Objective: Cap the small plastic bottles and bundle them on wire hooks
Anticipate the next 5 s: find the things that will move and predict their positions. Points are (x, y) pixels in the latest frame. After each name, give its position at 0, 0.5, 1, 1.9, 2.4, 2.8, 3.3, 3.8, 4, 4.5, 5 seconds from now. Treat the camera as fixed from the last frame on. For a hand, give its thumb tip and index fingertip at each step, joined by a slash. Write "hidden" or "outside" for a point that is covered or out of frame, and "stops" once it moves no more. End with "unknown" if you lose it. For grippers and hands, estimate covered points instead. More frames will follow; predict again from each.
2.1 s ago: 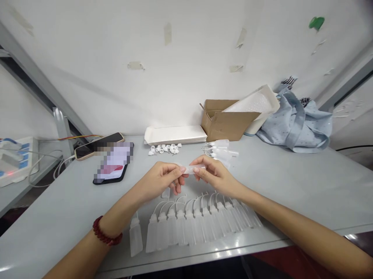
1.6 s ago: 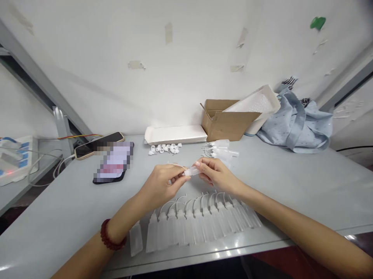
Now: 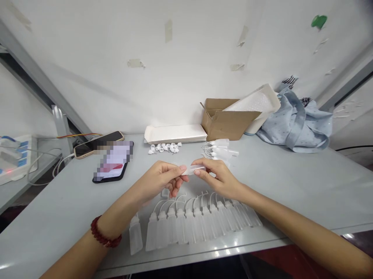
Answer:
small translucent bottle with cap and tube: (195, 169) (192, 170) (194, 170) (192, 172) (220, 140) (219, 143) stops
small translucent bottle with tube: hidden hidden hidden hidden (166, 185) (166, 185) (166, 185) (167, 188) (172, 186) (202, 161) (198, 167)
small white cap: hidden hidden hidden hidden hidden hidden (156, 156) (159, 154) (161, 153) (174, 160) (184, 166)
left hand: (188, 167)/(187, 185) (185, 172)/(180, 188) (187, 171)/(182, 188) (187, 173)/(181, 186) (151, 154)/(156, 151) (153, 156)/(157, 154) (155, 158)/(160, 159) (160, 156)/(161, 153) (164, 155)/(163, 152) (175, 160)/(173, 155) (185, 167)/(184, 157)
right hand: (195, 170)/(190, 170) (194, 167)/(195, 177) (194, 170)/(190, 172) (193, 165)/(203, 178) (221, 138)/(219, 139) (224, 139)/(223, 141) (196, 174)/(187, 170) (170, 188)/(165, 189) (172, 188)/(169, 192) (196, 169)/(195, 166) (196, 173)/(203, 172)

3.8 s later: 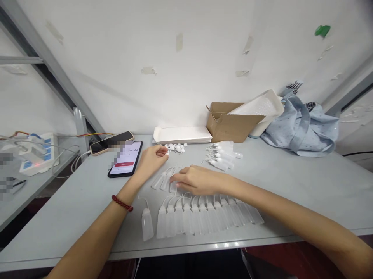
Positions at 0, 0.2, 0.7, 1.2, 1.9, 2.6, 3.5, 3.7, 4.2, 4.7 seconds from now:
small translucent bottle with tube: (174, 185) (178, 183) (207, 161) (203, 167) (202, 173) (202, 175) (202, 175) (201, 176) (201, 175) (200, 168)
small white cap: (167, 153) (169, 152) (182, 159) (191, 164) (194, 169) (195, 172) (196, 171) (195, 171) (196, 172) (193, 167)
left hand: (168, 155)/(169, 152) (172, 154)/(171, 151) (183, 159)/(181, 154) (192, 165)/(191, 156) (196, 171)/(194, 166) (198, 175)/(199, 176) (199, 176)/(202, 174) (198, 170)/(195, 186) (198, 170)/(194, 185) (195, 164)/(192, 179)
right hand: (177, 184)/(173, 185) (179, 184)/(176, 189) (202, 168)/(201, 165) (202, 171)/(208, 171) (202, 174)/(206, 174) (203, 172)/(208, 173) (203, 172)/(208, 173) (203, 172)/(208, 174) (203, 172)/(209, 174) (202, 174)/(198, 167)

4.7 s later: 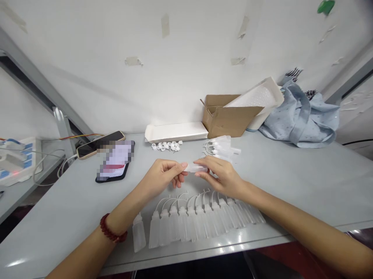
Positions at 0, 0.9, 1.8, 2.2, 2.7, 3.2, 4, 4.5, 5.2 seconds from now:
small translucent bottle with tube: (196, 167) (198, 164) (198, 171) (198, 171) (217, 140) (219, 142) hidden hidden hidden
small translucent bottle with tube: hidden hidden hidden hidden (160, 183) (160, 183) (160, 183) (160, 185) (185, 170)
small white cap: (187, 167) (189, 165) (191, 171) (192, 172) (210, 138) (212, 141) hidden hidden hidden
left hand: (189, 164)/(186, 181) (189, 166)/(191, 179) (194, 175)/(192, 184) (193, 176)/(194, 182) (165, 151)/(168, 151) (152, 152)/(158, 147) (158, 155)/(162, 152) (159, 152)/(162, 148) (164, 152)/(166, 148)
right hand: (197, 174)/(193, 167) (199, 166)/(195, 167) (200, 163)/(211, 177) (198, 163)/(214, 174) (218, 138)/(216, 142) (224, 140)/(223, 140) (210, 147)/(207, 149) (170, 184)/(159, 185) (186, 174)/(188, 180)

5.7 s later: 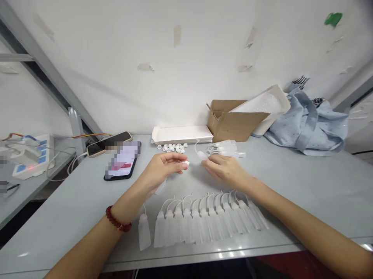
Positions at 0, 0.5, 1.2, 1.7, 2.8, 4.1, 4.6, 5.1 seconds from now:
small translucent bottle with tube: (203, 157) (199, 166) (200, 171) stops
small white cap: (186, 164) (188, 162) (192, 167) (191, 166) (193, 167) (193, 167) (193, 169) (195, 171)
left hand: (188, 164)/(187, 158) (191, 164)/(190, 158) (193, 167)/(192, 165) (192, 168)/(191, 164) (194, 165)/(194, 168) (194, 168)/(193, 177) (196, 174)/(198, 172) (196, 171)/(193, 184)
right hand: (208, 165)/(205, 166) (204, 169)/(205, 167) (205, 173)/(210, 178) (202, 176)/(208, 175) (205, 173)/(209, 172) (203, 168)/(205, 172) (205, 161)/(218, 176) (208, 163)/(207, 170)

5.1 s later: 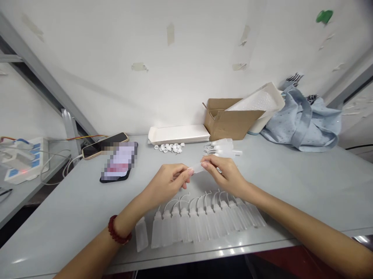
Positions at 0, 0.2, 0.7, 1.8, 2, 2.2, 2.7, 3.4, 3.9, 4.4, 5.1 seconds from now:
small translucent bottle with tube: (198, 167) (198, 170) (198, 171) (197, 175) (199, 177) (200, 178) (201, 175) (220, 152) (221, 154) hidden hidden
small translucent bottle with tube: hidden hidden hidden hidden hidden hidden hidden (157, 184) (157, 184) (157, 184) (167, 184)
small white cap: (191, 170) (191, 172) (191, 173) (190, 175) (191, 176) (191, 178) (193, 176) (213, 152) hidden hidden hidden
left hand: (192, 170)/(189, 184) (194, 174)/(189, 188) (190, 175)/(193, 177) (194, 172)/(189, 191) (195, 175)/(188, 194) (196, 179)/(189, 195) (196, 178)/(181, 190) (155, 157)/(163, 148) (157, 145)/(155, 138) unknown
right hand: (203, 162)/(203, 169) (203, 160)/(209, 172) (200, 160)/(212, 173) (198, 171)/(200, 182) (200, 169)/(209, 184) (198, 171)/(211, 185) (199, 168)/(212, 180) (218, 152)/(221, 153) (222, 156)/(224, 154) (182, 176)/(178, 173) (165, 185)/(169, 188)

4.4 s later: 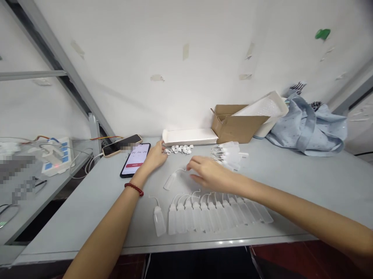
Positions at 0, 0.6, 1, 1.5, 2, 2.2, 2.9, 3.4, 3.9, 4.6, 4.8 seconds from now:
small translucent bottle with tube: (170, 181) (179, 181) (209, 156) (213, 161) (206, 167) (206, 167) (206, 170) (209, 171) stops
small white cap: hidden (179, 156) (181, 156) (199, 160) (201, 163) (201, 164) (201, 168) (202, 168) (204, 168) (204, 170) (203, 174)
right hand: (193, 174)/(190, 171) (179, 181)/(181, 185) (209, 160)/(210, 162) (215, 165)/(215, 162) (211, 169)/(207, 171) (211, 168)/(206, 172) (211, 171)/(206, 174) (212, 167)/(214, 180) (213, 166)/(215, 179) (214, 165)/(212, 168) (212, 164)/(212, 169)

